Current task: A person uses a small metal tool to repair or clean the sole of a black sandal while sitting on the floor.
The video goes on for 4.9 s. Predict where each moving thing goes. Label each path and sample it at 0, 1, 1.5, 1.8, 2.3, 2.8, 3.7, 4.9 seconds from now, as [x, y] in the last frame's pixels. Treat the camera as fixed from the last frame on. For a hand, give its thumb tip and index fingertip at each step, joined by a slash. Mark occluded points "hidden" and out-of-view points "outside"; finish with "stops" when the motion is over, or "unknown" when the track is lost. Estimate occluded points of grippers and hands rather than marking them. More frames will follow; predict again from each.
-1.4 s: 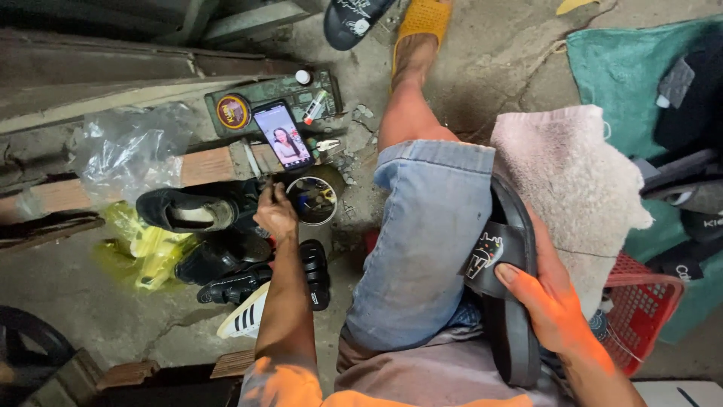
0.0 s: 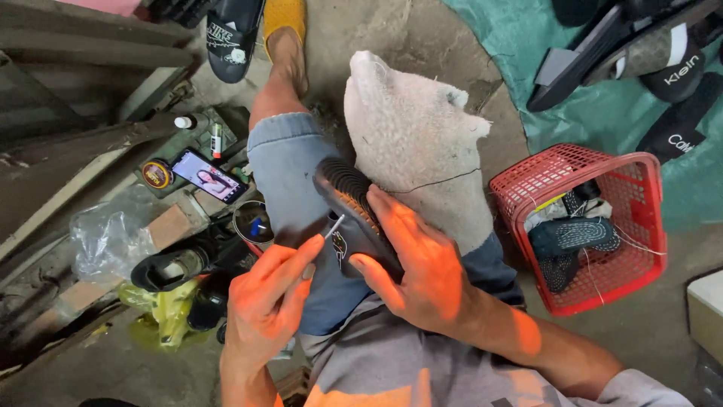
black slide sandal with white logo: [359, 224] [351, 206] [355, 203] [357, 202] [341, 222] [351, 245] [367, 257] [367, 257]
wooden-handled metal awl: [321, 242] [306, 236] [309, 232] [315, 220] [284, 217] [272, 223] [266, 273] [280, 244]
thin black thread: [435, 182] [435, 182] [435, 182] [435, 182] [435, 182] [411, 201] [350, 252] [416, 207]
left hand: [298, 272]/[317, 242] [282, 260]/[319, 225] [275, 254]/[332, 219] [286, 232]/[344, 210] [290, 228]/[303, 210] [285, 225]/[296, 210] [381, 289]/[373, 217] [308, 252]/[322, 238]
right hand: [358, 258]/[375, 194] [343, 250]/[371, 200] [352, 246]/[380, 192] [356, 241]/[384, 189] [328, 277]/[353, 211] [423, 188]/[421, 199] [380, 255]/[363, 252] [392, 226]/[380, 225]

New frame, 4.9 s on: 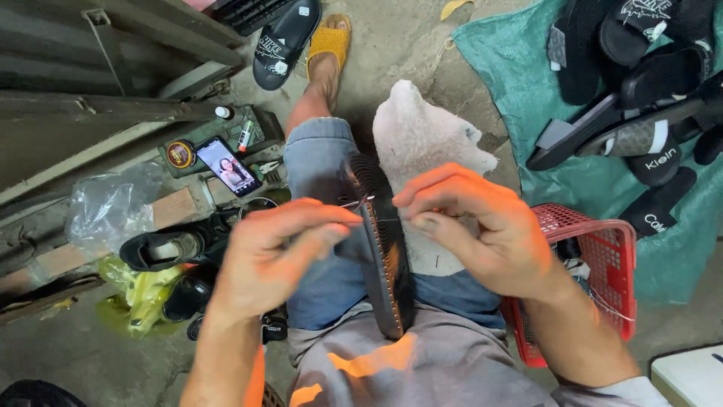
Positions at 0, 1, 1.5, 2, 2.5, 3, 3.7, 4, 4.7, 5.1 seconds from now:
black slide sandal with white logo: [378, 243] [385, 240] [385, 238] [391, 230] [386, 230] [385, 233] [381, 231] [372, 229] [364, 226] [359, 224]
wooden-handled metal awl: [339, 206] [342, 212] [363, 200] [349, 194] [238, 226] [287, 204] [191, 192] [171, 156] [177, 156] [178, 156]
thin black thread: [435, 215] [404, 199] [399, 201] [358, 205] [323, 208] [449, 223] hidden hidden hidden hidden
left hand: [342, 230]/[355, 222] [336, 228]/[359, 204] [333, 217]/[344, 217] [372, 211]/[319, 212] [257, 230]/[244, 219] [322, 201]/[320, 181] [204, 190]/[200, 184] [221, 171]/[183, 145] [222, 164]/[201, 153] [220, 164]/[201, 157]
right hand: [421, 218]/[411, 216] [421, 202]/[409, 189] [412, 213]/[397, 177] [412, 200]/[388, 184] [420, 204]/[407, 171] [469, 237]/[463, 211] [377, 242]/[391, 177] [368, 243]/[385, 176] [363, 246]/[380, 180] [358, 244]/[376, 179]

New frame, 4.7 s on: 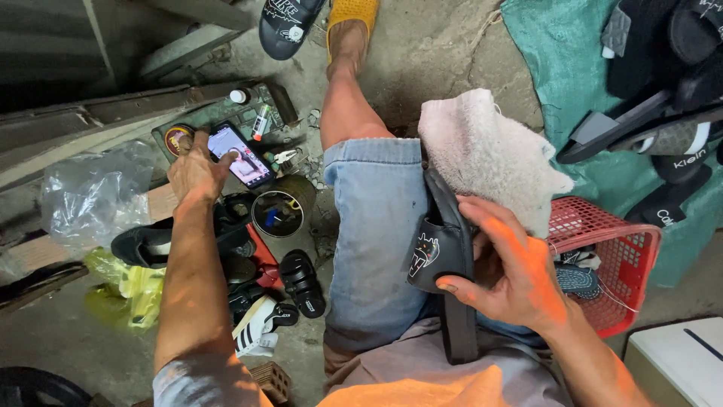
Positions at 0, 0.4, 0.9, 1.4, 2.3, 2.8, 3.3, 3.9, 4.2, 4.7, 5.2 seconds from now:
wooden-handled metal awl: [184, 145] [185, 145] [189, 147] [201, 189] [343, 266] hidden hidden hidden [263, 276] [183, 312] [316, 280]
thin black thread: hidden hidden hidden hidden hidden hidden [490, 229] [500, 243] [472, 236] [497, 220] [490, 215]
left hand: [234, 152]/[207, 137] [231, 151]/[207, 141] [218, 149]/[212, 139] [210, 191]/[206, 184] [362, 247]/[361, 232] [444, 241]/[440, 216] [434, 234]/[431, 212] [395, 275]/[385, 295] [305, 257]/[298, 277] [210, 281]/[220, 295] [354, 259]/[353, 262]
right hand: [443, 283]/[466, 209] [441, 283]/[463, 209] [441, 283]/[463, 210] [433, 288]/[454, 217] [451, 281]/[489, 210] [454, 280]/[483, 202] [491, 250]/[499, 196] [503, 255]/[506, 203] [484, 260]/[483, 211] [547, 223]/[521, 213] [600, 229]/[601, 211]

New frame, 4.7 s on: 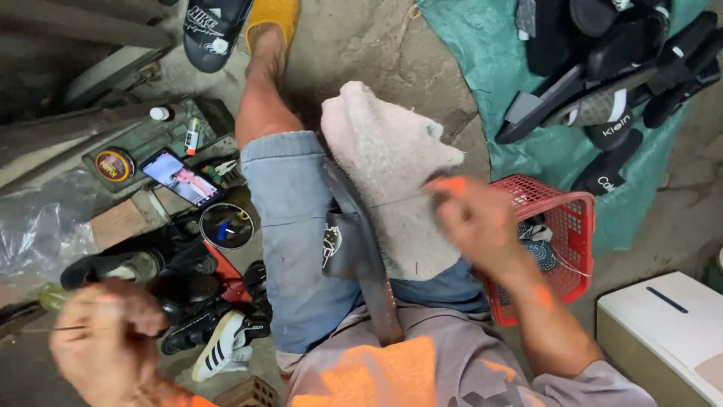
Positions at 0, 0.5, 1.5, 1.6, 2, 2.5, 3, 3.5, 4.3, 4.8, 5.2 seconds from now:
black slide sandal with white logo: [357, 249] [357, 249] [357, 249] [357, 249] [357, 249] [362, 250] [366, 245] [363, 232] [359, 232] stops
wooden-handled metal awl: [85, 328] [210, 278] [359, 366] [357, 370] [317, 376] [172, 281] [249, 260] [305, 245] [291, 252] [298, 238] [298, 232]
thin black thread: [398, 200] [411, 198] [400, 232] [404, 232] [415, 212] [456, 196] [447, 198] [440, 200] stops
left hand: [115, 295]/[129, 307] [255, 253]/[254, 257] [375, 337]/[377, 339] [372, 340]/[374, 334] [358, 359]/[357, 349] [222, 228]/[218, 232] [296, 236]/[305, 217] [274, 282]/[322, 231] [265, 278]/[319, 228] [257, 272]/[328, 215] [262, 262]/[331, 216]
right hand: [453, 197]/[427, 191] [532, 200]/[533, 183] [429, 257]/[417, 245] [433, 256]/[424, 245] [454, 236]/[452, 211] [383, 214]/[377, 204] [543, 158]/[553, 144] [346, 249]/[375, 186] [342, 249]/[370, 194] stops

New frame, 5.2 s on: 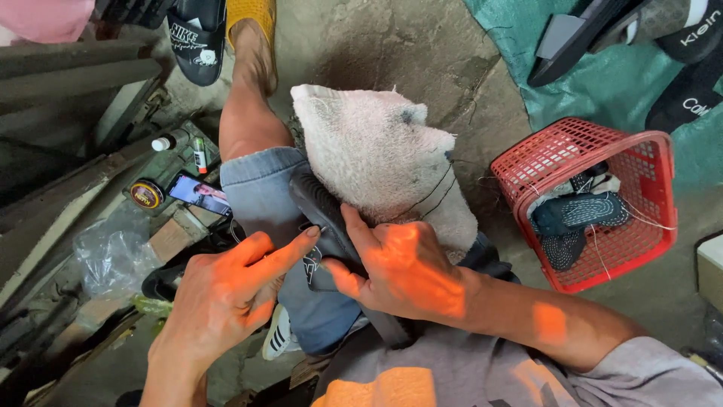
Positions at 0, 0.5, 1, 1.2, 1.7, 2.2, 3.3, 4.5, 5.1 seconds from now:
black slide sandal with white logo: [337, 244] [331, 242] [316, 273] [316, 273] [316, 273] [340, 293] [341, 265] [345, 266] [341, 261]
wooden-handled metal awl: [288, 249] [292, 234] [265, 249] [265, 249] [265, 249] [247, 269] [297, 228] [236, 275] [244, 304]
thin black thread: [429, 197] [429, 197] [413, 250] [420, 244] [431, 232] [392, 228] [334, 171] [281, 231] [266, 237]
left hand: [253, 288]/[310, 234] [285, 239]/[317, 224] [356, 340]/[360, 272] [396, 360]/[406, 330] [294, 335]/[296, 331] [294, 328]/[291, 318] [305, 250]/[293, 236] [255, 263]/[256, 255] [264, 304]/[271, 311]
right hand: [330, 264]/[348, 203] [320, 264]/[346, 202] [396, 367]/[375, 339] [442, 333]/[429, 313] [429, 304]/[418, 288] [337, 341]/[295, 279] [370, 238]/[309, 216] [398, 270]/[404, 286] [336, 263]/[327, 185]

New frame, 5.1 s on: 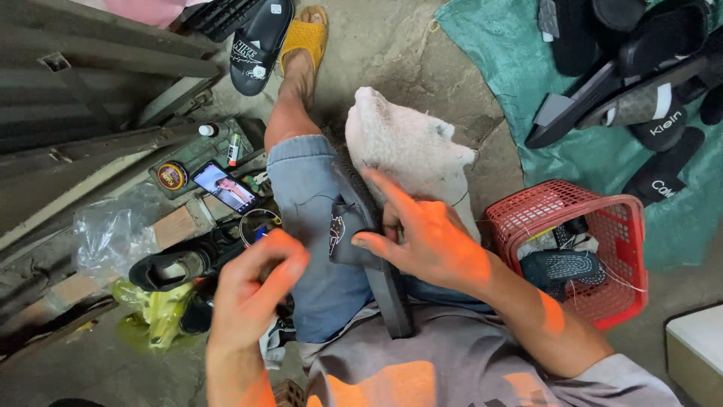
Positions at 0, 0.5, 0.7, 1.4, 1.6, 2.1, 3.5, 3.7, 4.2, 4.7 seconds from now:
wooden-handled metal awl: [269, 269] [305, 362] [320, 402] [404, 385] [404, 388] outside [313, 250] [310, 252] [310, 248] [309, 240]
thin black thread: [311, 203] [427, 212] [458, 214] [423, 247] [417, 243] hidden [383, 200] [383, 200] [472, 235] [472, 235]
left hand: [299, 260]/[301, 271] outside/[273, 404] [368, 390]/[366, 395] [407, 370]/[409, 365] [409, 360]/[409, 357] [385, 365]/[408, 370] [300, 275]/[334, 234] [298, 279]/[331, 233] [304, 272]/[338, 230] [291, 275]/[343, 222]
right hand: [361, 243]/[368, 172] [411, 235]/[388, 218] [423, 263]/[406, 250] [476, 259]/[464, 242] [449, 252]/[431, 238] [405, 236]/[390, 203] [361, 237]/[381, 201] [360, 236]/[381, 199] [354, 256]/[388, 207] [351, 251]/[383, 204]

